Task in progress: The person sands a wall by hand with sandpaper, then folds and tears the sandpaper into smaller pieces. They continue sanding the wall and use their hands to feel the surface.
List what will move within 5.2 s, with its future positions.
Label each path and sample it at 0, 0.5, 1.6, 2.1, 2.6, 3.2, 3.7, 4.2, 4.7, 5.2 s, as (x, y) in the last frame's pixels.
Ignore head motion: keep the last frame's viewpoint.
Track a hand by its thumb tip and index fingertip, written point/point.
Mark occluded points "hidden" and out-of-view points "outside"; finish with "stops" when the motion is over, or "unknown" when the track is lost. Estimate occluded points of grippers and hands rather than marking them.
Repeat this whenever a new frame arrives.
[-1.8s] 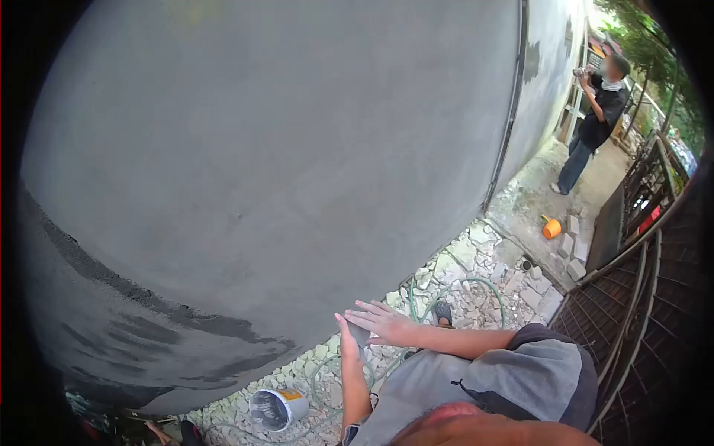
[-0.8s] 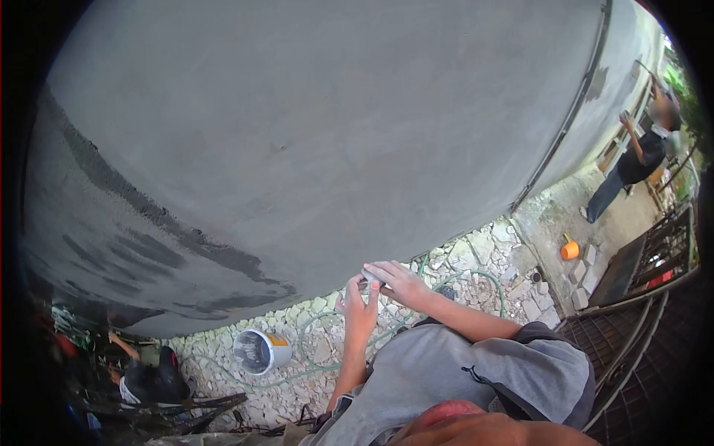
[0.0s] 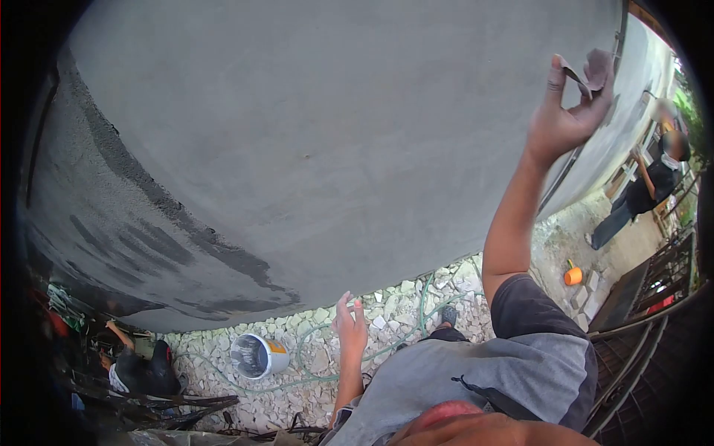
gray and reddish sandpaper piece: (579, 80) (389, 12) (369, 278) (396, 292) (404, 294) (401, 295) (396, 304) (377, 287) (368, 304) (366, 313)
left hand: (357, 301)/(348, 293) (355, 296)/(344, 288) (355, 288)/(351, 280) (390, 283)/(387, 276) (384, 294)/(374, 280) (375, 302)/(373, 298) (376, 307)/(374, 303) (372, 292)/(378, 264) (341, 289)/(355, 292) (312, 293)/(335, 308)
right hand: (551, 55)/(598, 60) (375, 48)/(399, 18) (381, 278)/(384, 276) (407, 294)/(407, 294) (420, 289)/(422, 284) (416, 288)/(413, 281) (410, 301)/(396, 298) (397, 290)/(381, 279) (385, 303)/(370, 296) (381, 319)/(364, 308)

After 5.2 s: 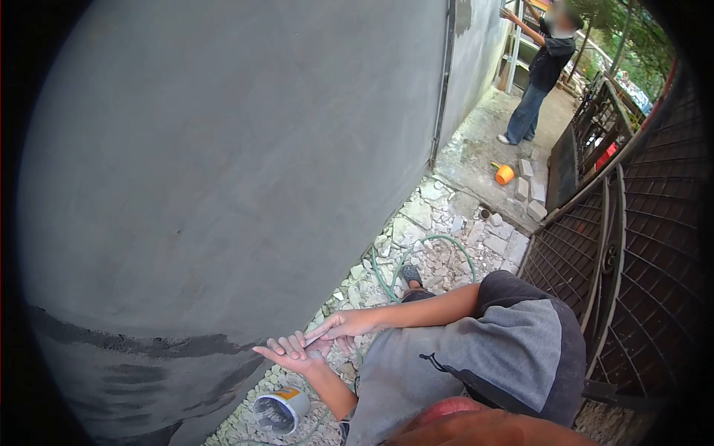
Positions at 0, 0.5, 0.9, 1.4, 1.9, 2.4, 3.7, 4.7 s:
gray and reddish sandpaper piece: (309, 340) (306, 348) (311, 350) (316, 347) (308, 341) (306, 316) (299, 327) (316, 310)
left hand: (254, 350)/(280, 352) (249, 359)/(273, 357) (251, 358)/(275, 356) (256, 352)/(281, 352) (256, 346)/(271, 319) (294, 316)/(297, 308) (271, 327)/(276, 322) (290, 313)/(292, 306)
right hand: (325, 338)/(306, 336) (327, 339)/(316, 338) (327, 342)/(316, 338) (331, 348)/(334, 349) (330, 343)/(336, 345) (325, 322)/(332, 322) (643, 247)/(600, 224) (332, 319)/(340, 319)

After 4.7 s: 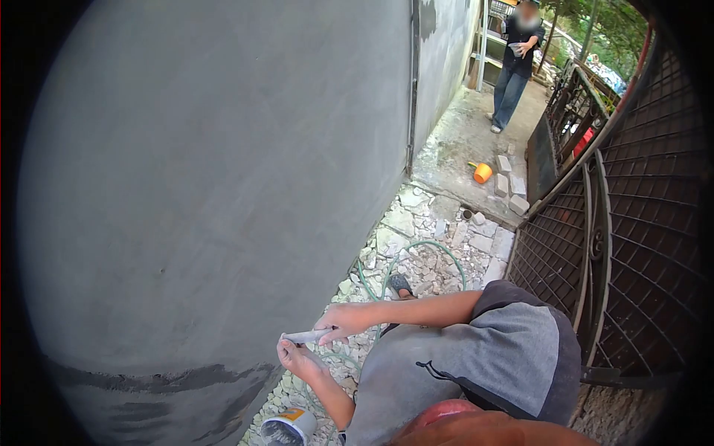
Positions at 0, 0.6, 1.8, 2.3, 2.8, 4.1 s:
left hand: (281, 341)/(281, 333) (285, 336)/(283, 336) (301, 341)/(297, 336) (303, 343)/(298, 345) (294, 346)/(291, 348) (316, 334)/(314, 331)
right hand: (322, 343)/(329, 342) (317, 337)/(318, 337) (327, 328)/(331, 326) (326, 330)/(327, 330) (330, 328)/(339, 324) (312, 332)/(299, 321)

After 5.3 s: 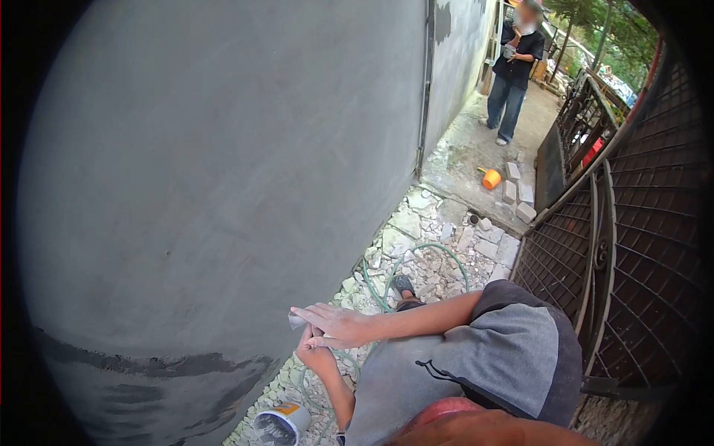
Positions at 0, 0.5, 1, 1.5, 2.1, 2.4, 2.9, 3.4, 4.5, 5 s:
gray and reddish sandpaper piece: (298, 321) (297, 324) (297, 323) (312, 320) (323, 322) (319, 327) (319, 326) (317, 322) (306, 322) (310, 326)
left hand: (314, 324)/(312, 317) (312, 326)/(311, 321) (310, 327)/(309, 323) (318, 329)/(314, 328) (320, 329)/(316, 327) (326, 331)/(312, 324) (332, 332)/(322, 330) (330, 328)/(321, 331) (322, 326)/(312, 322) (325, 333)/(319, 330)

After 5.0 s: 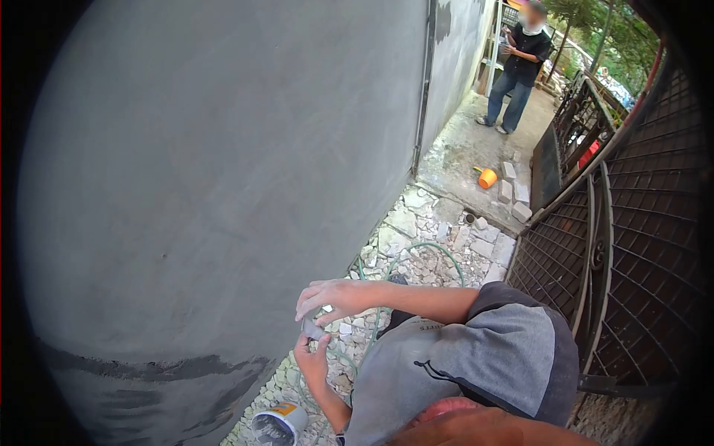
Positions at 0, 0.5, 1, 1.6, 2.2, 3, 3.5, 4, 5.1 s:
gray and reddish sandpaper piece: (312, 329) (312, 335) (315, 338) (303, 353) (308, 340) (324, 335) (325, 337) (318, 347) (323, 345)
left hand: (327, 336)/(320, 332) (326, 342)/(321, 336) (326, 344)/(321, 331) (312, 349)/(310, 337) (317, 349)/(311, 337) (334, 344)/(326, 331) (333, 343)/(319, 324) (325, 347)/(308, 330) (325, 350)/(299, 333)
right hand: (322, 326)/(301, 317) (321, 329)/(311, 318) (317, 334)/(311, 329) (304, 342)/(289, 343) (312, 336)/(304, 333) (327, 334)/(320, 332) (327, 339)/(320, 335) (320, 345)/(312, 341) (322, 350)/(311, 342)

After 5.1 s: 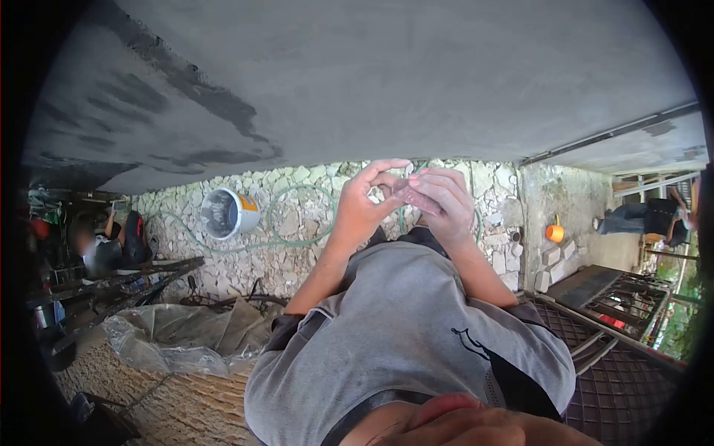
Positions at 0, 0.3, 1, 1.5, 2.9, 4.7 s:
gray and reddish sandpaper piece: (414, 196) (406, 200) (406, 180) (415, 132) (299, 28) (290, 24)
left hand: (405, 201)/(403, 164) (395, 210)/(399, 166) (392, 182)/(388, 152) (407, 137)/(403, 124) (293, 24)/(288, 23) (291, 20)/(281, 11)
right hand: (406, 199)/(413, 183) (406, 206)/(401, 188) (395, 180)/(400, 166) (412, 133)/(415, 120) (522, 31)/(510, 50) (519, 29)/(510, 49)

